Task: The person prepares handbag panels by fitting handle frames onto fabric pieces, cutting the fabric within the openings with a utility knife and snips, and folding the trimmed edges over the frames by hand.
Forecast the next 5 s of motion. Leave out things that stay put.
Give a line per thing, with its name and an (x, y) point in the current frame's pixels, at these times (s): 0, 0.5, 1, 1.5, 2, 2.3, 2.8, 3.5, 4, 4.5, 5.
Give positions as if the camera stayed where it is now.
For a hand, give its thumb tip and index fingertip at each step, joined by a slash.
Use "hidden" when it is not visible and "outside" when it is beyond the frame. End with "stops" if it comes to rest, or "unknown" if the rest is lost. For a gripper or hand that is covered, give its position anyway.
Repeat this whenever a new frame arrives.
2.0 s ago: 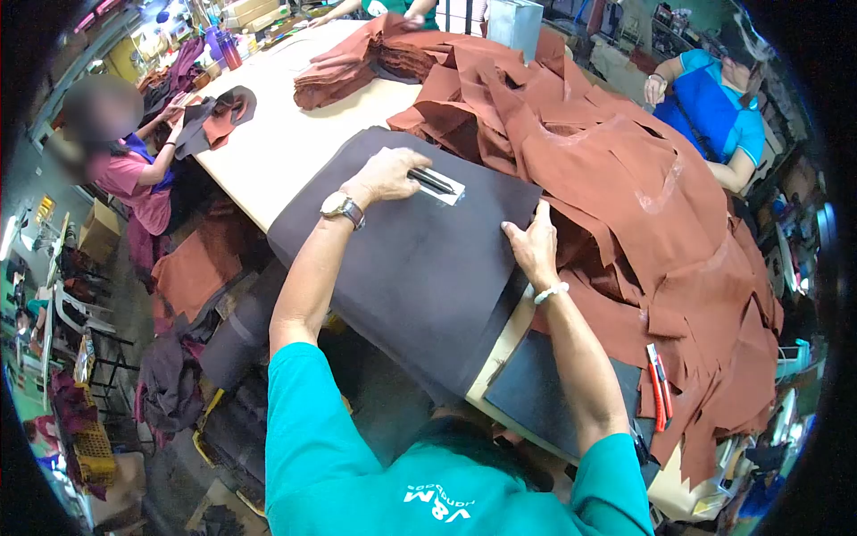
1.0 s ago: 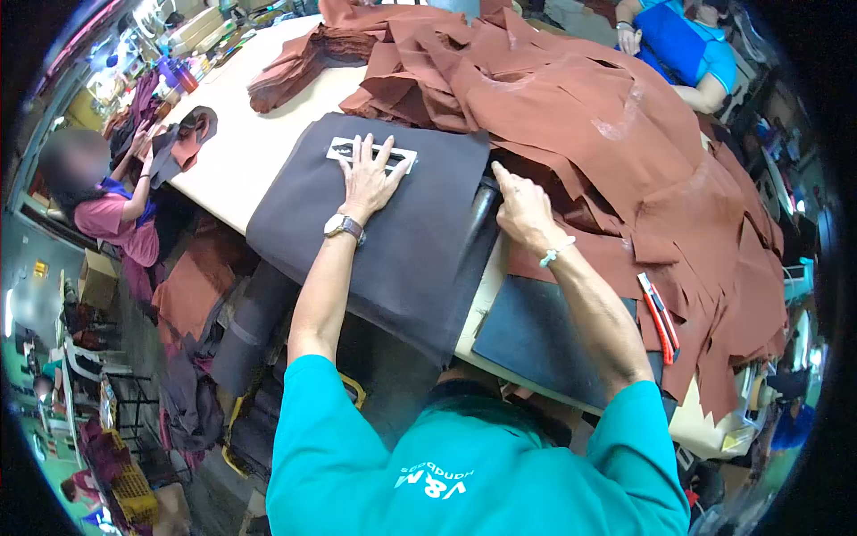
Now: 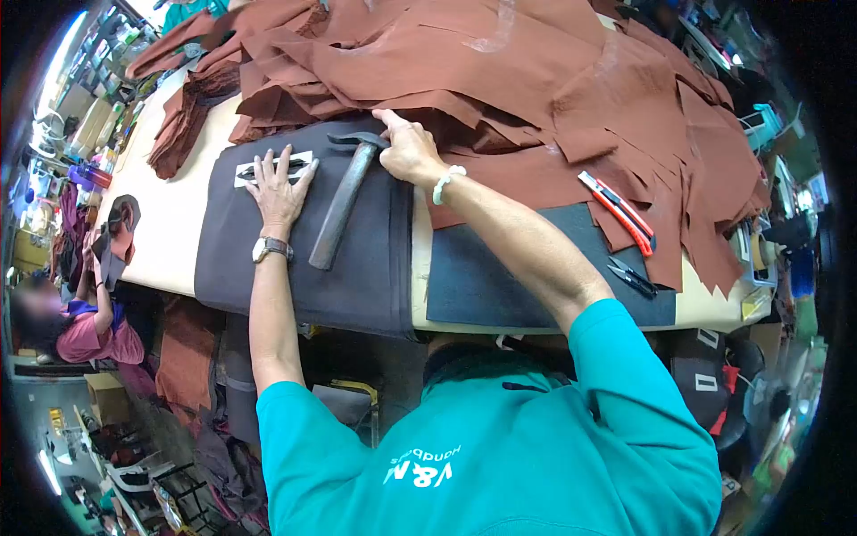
dark fabric panel with two handle frames: hidden (727, 413) (676, 407) (703, 399) (571, 297) (603, 305) (594, 274) (569, 281) (248, 362) (475, 287) (495, 287)
left hand: (313, 168)/(286, 147) (281, 169)/(292, 152) (265, 166)/(278, 144) (308, 145)/(285, 119) (522, 275)/(523, 253) (590, 314)/(604, 251) (589, 249)/(578, 212) (534, 227)/(540, 239) (157, 312)/(162, 298) (538, 256)/(532, 221) (543, 288)/(521, 234)
right hand: (386, 152)/(373, 116) (603, 233)/(628, 204) (679, 436)/(675, 455) (723, 408)/(726, 404) (531, 415)/(540, 388) (643, 257)/(603, 222) (602, 266)/(603, 227) (555, 271)/(544, 252) (408, 327)/(369, 299) (642, 219)/(615, 195) (585, 343)/(588, 319)

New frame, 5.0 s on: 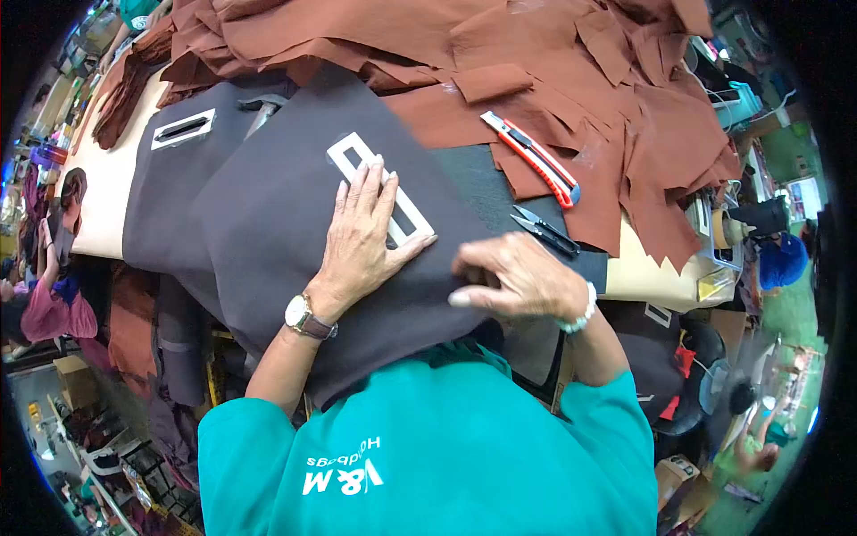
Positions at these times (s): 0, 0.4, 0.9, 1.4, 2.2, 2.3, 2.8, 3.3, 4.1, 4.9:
dark fabric panel with two handle frames: (328, 228) (356, 240) (367, 242) (359, 225) (351, 229) (348, 227) (349, 228) (356, 229) (367, 231) (368, 224)
red utility knife: (533, 157) (533, 157) (531, 145) (445, 210) (454, 207) (452, 208) (453, 208) (452, 206) (438, 181) (486, 231)
left hand: (423, 236)/(394, 175) (464, 285)/(438, 214) (453, 262)/(393, 193) (448, 229)/(425, 179) (445, 246)/(384, 182) stops
right hand: (455, 301)/(473, 274) (559, 241)/(567, 227) (545, 170)/(555, 153) (433, 251)/(442, 204) (470, 233)/(459, 189) (469, 235)/(454, 192) (475, 233)/(455, 191) (475, 234)/(453, 192) (453, 200)/(422, 172) (517, 259)/(486, 221)

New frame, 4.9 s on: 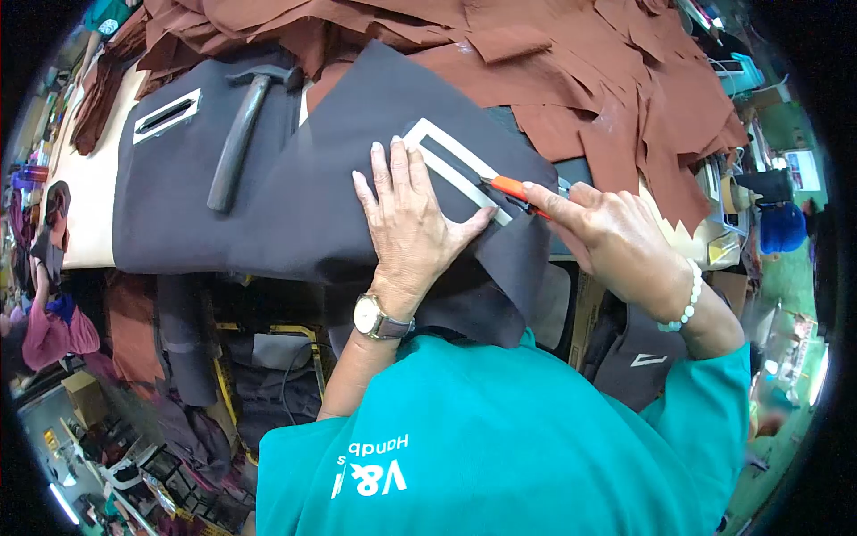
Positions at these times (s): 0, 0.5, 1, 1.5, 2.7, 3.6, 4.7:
dark fabric panel with two handle frames: (388, 194) (398, 197) (407, 204) (401, 214) (429, 228) (437, 209) (452, 213)
red utility knife: (525, 197) (562, 223) (588, 123) (562, 119) stops
black thread snips: (587, 206) (587, 206) (587, 206) (581, 196) (574, 203) (535, 196) (504, 186)
left hand: (483, 212)/(410, 146) (484, 210)/(413, 144) (311, 183)/(269, 174) (324, 150)/(310, 178) (416, 151)/(403, 144) (447, 126)/(409, 118) (458, 127)/(461, 120)
right hand: (559, 226)/(526, 186) (587, 259)/(560, 214) (601, 133)/(598, 137) (571, 206)/(583, 183) (564, 199)/(572, 194) (519, 162)/(500, 154) (514, 170)/(523, 173)

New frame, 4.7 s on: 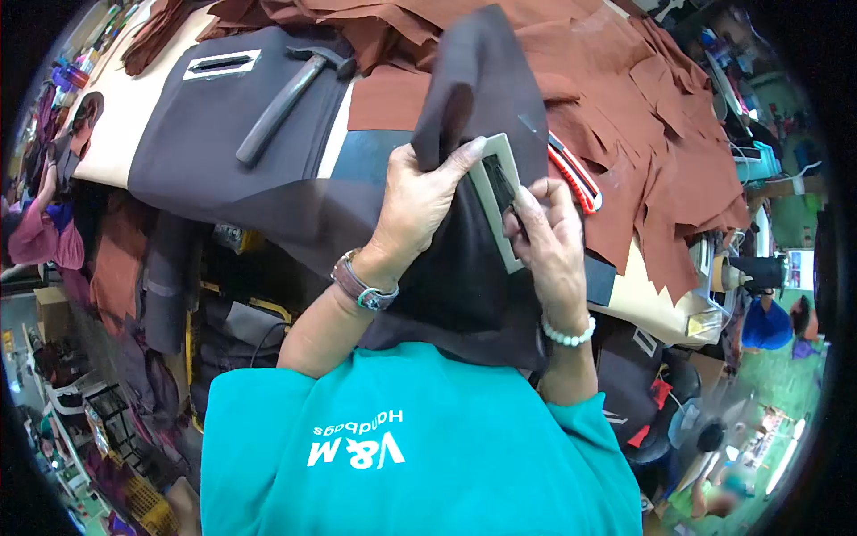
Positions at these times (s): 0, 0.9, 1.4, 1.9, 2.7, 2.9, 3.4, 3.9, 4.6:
dark fabric panel with two handle frames: (455, 214) (465, 201) (467, 201) (469, 214) (448, 179) (429, 167) (249, 98) (313, 134) (351, 138)
black thread snips: (505, 192) (504, 206) (507, 205) (525, 230) (554, 208) (573, 189) (613, 146) (511, 211) (468, 181)
left hand: (479, 142)/(483, 139) (484, 165)/(483, 152) (489, 157)/(490, 148) (511, 176)/(509, 147) (449, 55)/(435, 44) (359, 42)/outside outside (388, 85)/(371, 85) (438, 126)/(443, 131)
right hand: (517, 192)/(525, 198) (517, 196)/(519, 206) (517, 204)/(520, 208) (529, 214)/(519, 179) (523, 218)/(519, 182) (547, 190)/(551, 187) (604, 137)/(591, 97) (510, 175)/(490, 155) (482, 162)/(474, 168)

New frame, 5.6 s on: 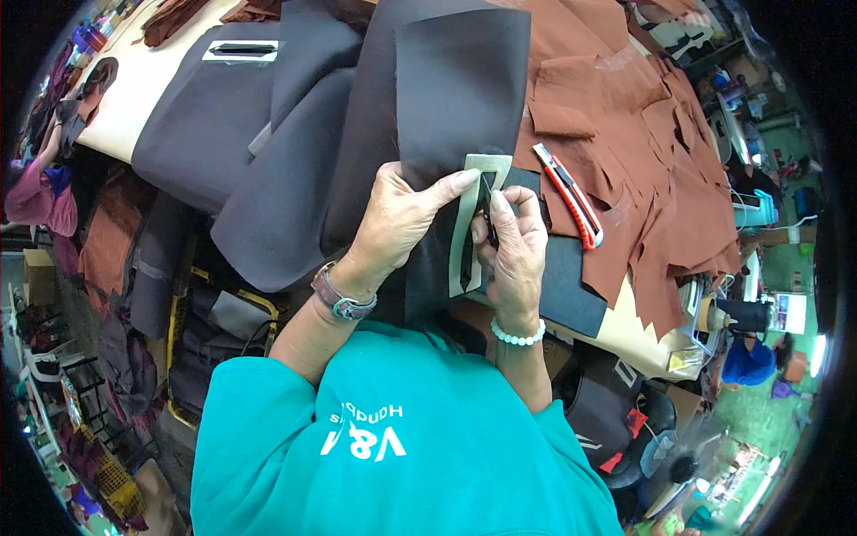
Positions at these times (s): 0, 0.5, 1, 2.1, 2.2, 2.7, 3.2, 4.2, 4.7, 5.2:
dark fabric panel with two handle frames: (382, 161) (371, 167) (360, 160) (398, 158) (396, 155) (437, 158) (439, 157) (411, 184) stops
black thread snips: (487, 212) (475, 249) (463, 230) (497, 217) (497, 218) (559, 253) (562, 258) (566, 268) stops
left hand: (470, 174)/(476, 177) (468, 176)/(474, 180) (448, 169)/(459, 192) (489, 173)/(497, 171) (488, 171)/(494, 165) (507, 180)/(513, 172) (502, 192)/(508, 185) (429, 210)/(443, 174) (474, 249)/(487, 240) (471, 249)/(484, 245)
right hand: (498, 194)/(498, 196) (502, 229)/(485, 233) (492, 220)/(473, 223) (522, 201)/(519, 204) (520, 201)/(518, 203) (555, 236)/(569, 217) (525, 179)/(532, 177) (522, 270)/(528, 226) (527, 277)/(526, 253) (517, 260)/(540, 227)

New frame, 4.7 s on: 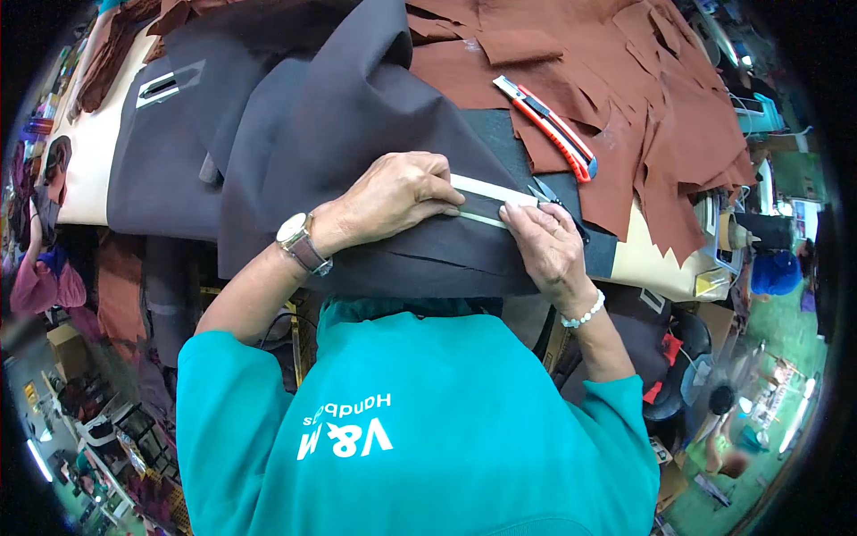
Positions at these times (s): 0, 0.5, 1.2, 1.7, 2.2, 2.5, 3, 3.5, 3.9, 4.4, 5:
dark fabric panel with two handle frames: (362, 161) (366, 160) (356, 172) (336, 174) (313, 156) (287, 148) (253, 113) (370, 106) (402, 105) (399, 107) (399, 111)
left hand: (447, 212)/(459, 199) (444, 213)/(457, 205) (385, 198)/(382, 168) (377, 199)/(378, 162) (379, 207)/(368, 192) (371, 198)/(359, 184) (425, 181)/(355, 82) (395, 208)/(414, 179) (430, 162)/(421, 152) (432, 167)/(421, 155) (416, 177)/(421, 163)
right hand: (516, 229)/(507, 205) (501, 211)/(517, 171) (411, 187)/(432, 125) (403, 224)/(425, 141) (338, 141)/(357, 123) (294, 101)/(262, 74) unknown

